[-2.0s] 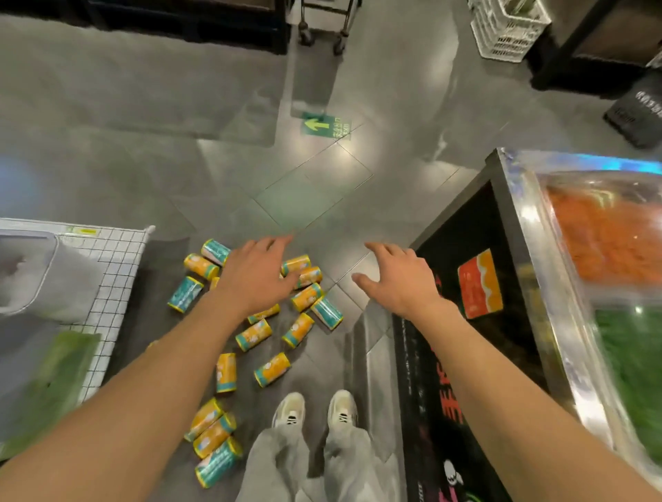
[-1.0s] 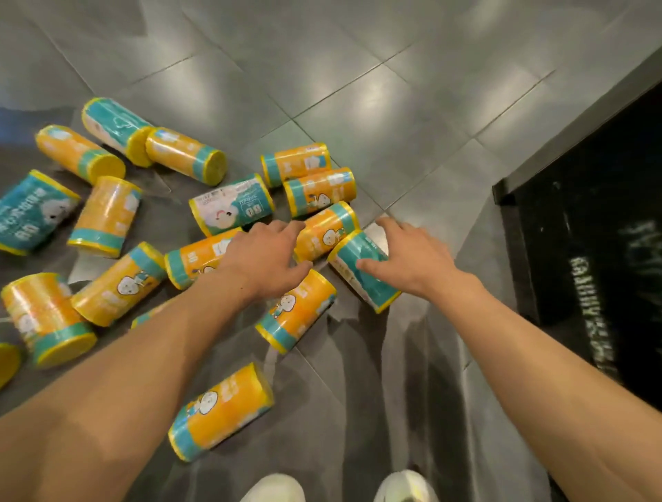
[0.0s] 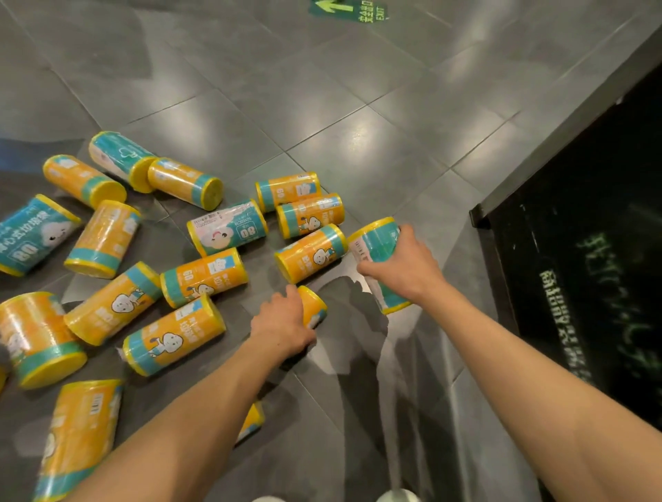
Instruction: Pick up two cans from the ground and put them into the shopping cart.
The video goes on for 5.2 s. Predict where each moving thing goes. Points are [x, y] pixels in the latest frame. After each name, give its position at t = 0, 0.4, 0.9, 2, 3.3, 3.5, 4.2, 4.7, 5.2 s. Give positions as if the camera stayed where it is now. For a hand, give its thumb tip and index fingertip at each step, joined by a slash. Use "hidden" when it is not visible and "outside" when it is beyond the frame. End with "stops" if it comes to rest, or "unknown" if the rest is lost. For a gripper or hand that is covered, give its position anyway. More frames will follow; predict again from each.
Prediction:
teal can with yellow ends: [383, 265] [410, 226] hidden hidden hidden hidden hidden hidden hidden
orange can with teal band: [299, 317] [289, 189] hidden hidden hidden hidden hidden hidden hidden
left hand: [318, 336]/[292, 298] [319, 228]/[285, 176] unknown
right hand: [355, 266]/[388, 239] [372, 220]/[419, 187] unknown

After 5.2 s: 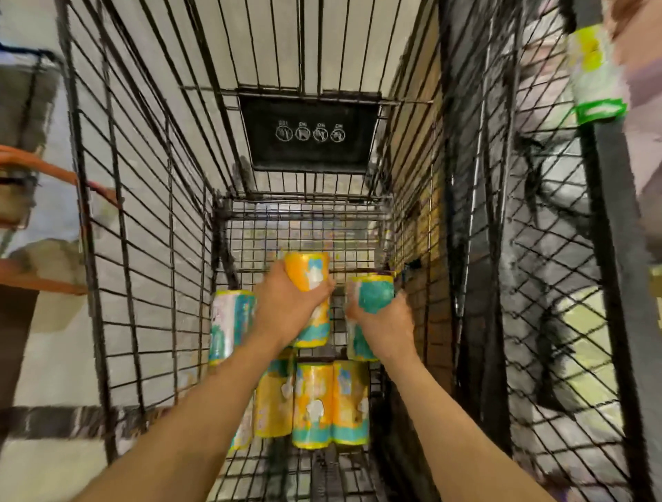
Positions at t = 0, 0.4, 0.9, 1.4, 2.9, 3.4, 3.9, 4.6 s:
teal can with yellow ends: [370, 316] [354, 324] [356, 328] [356, 328] hidden hidden hidden hidden
orange can with teal band: [308, 298] [306, 310] [323, 323] [322, 337] hidden hidden hidden hidden
left hand: [334, 279]/[302, 271] [330, 293]/[304, 286] [344, 313]/[319, 289] [338, 314]/[324, 281] unknown
right hand: [344, 296]/[376, 299] [338, 321]/[352, 320] [373, 308]/[394, 284] [366, 316]/[374, 290] unknown

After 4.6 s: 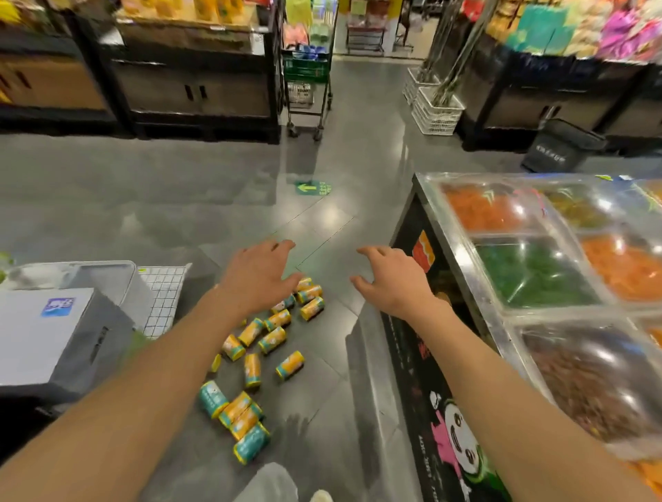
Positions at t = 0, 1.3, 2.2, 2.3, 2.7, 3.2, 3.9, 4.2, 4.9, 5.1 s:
orange can with teal band: [311, 308] [311, 308] [310, 313] [308, 313] [305, 314] [302, 300] [253, 210] [181, 178] hidden hidden
orange can with teal band: [290, 365] [290, 365] [290, 365] [290, 365] [293, 362] [288, 322] [209, 234] [117, 225] hidden hidden
left hand: [302, 271]/[292, 241] [291, 314]/[284, 307] [287, 326]/[281, 318] [290, 331]/[283, 324] [301, 369]/[293, 354] [299, 327]/[289, 318] [220, 213]/[198, 221] [127, 193]/[99, 196] unknown
right hand: [352, 273]/[359, 246] [310, 307]/[306, 297] [310, 322]/[303, 307] [307, 323]/[300, 308] [305, 323]/[297, 307] [301, 310]/[298, 294] [234, 213]/[240, 199] [152, 186]/[152, 172] unknown

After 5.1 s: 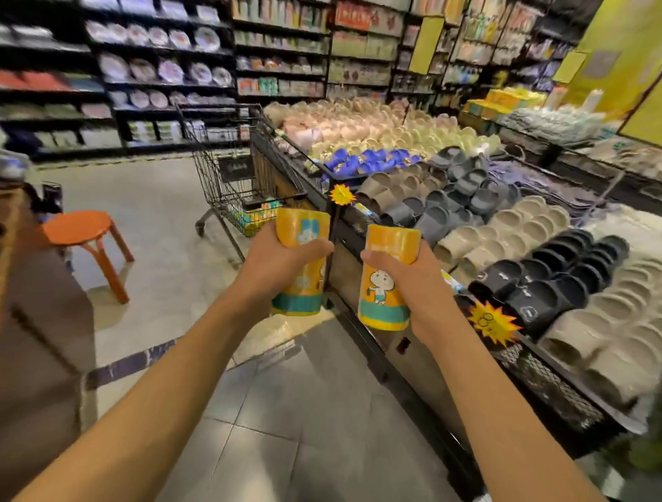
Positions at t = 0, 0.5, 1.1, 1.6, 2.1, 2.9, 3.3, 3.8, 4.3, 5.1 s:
orange can with teal band: [388, 276] [345, 174] [298, 126] [273, 120] [249, 133] [238, 197] [238, 204] [236, 203] [239, 172] hidden
orange can with teal band: [301, 261] [296, 174] [265, 129] [248, 118] [231, 132] [226, 200] [226, 208] [227, 204] [233, 176] hidden
left hand: [332, 241]/[312, 228] [312, 162]/[294, 154] [275, 120]/[258, 118] [255, 112]/[242, 114] [237, 126]/[226, 131] [231, 193]/[218, 201] [231, 202]/[215, 207] [229, 202]/[216, 203] [233, 169]/[227, 166] [314, 137]/[322, 134]
right hand: [362, 254]/[386, 243] [326, 162]/[339, 156] [287, 119]/[293, 120] [263, 115]/[269, 117] [243, 132]/[246, 133] [227, 191]/[237, 200] [231, 202]/[241, 204] [235, 205]/[240, 204] [246, 171]/[247, 170] [330, 148]/[340, 146]

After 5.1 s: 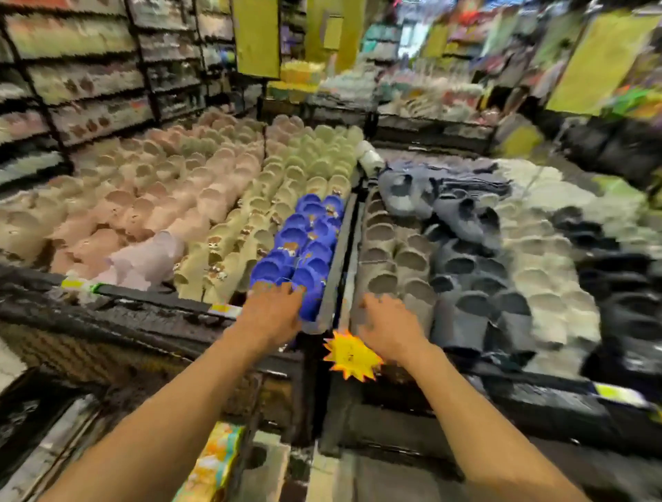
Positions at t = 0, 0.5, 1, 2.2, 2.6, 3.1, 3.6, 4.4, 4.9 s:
left hand: [298, 315]/[298, 291] outside unknown
right hand: [359, 323]/[361, 302] outside unknown

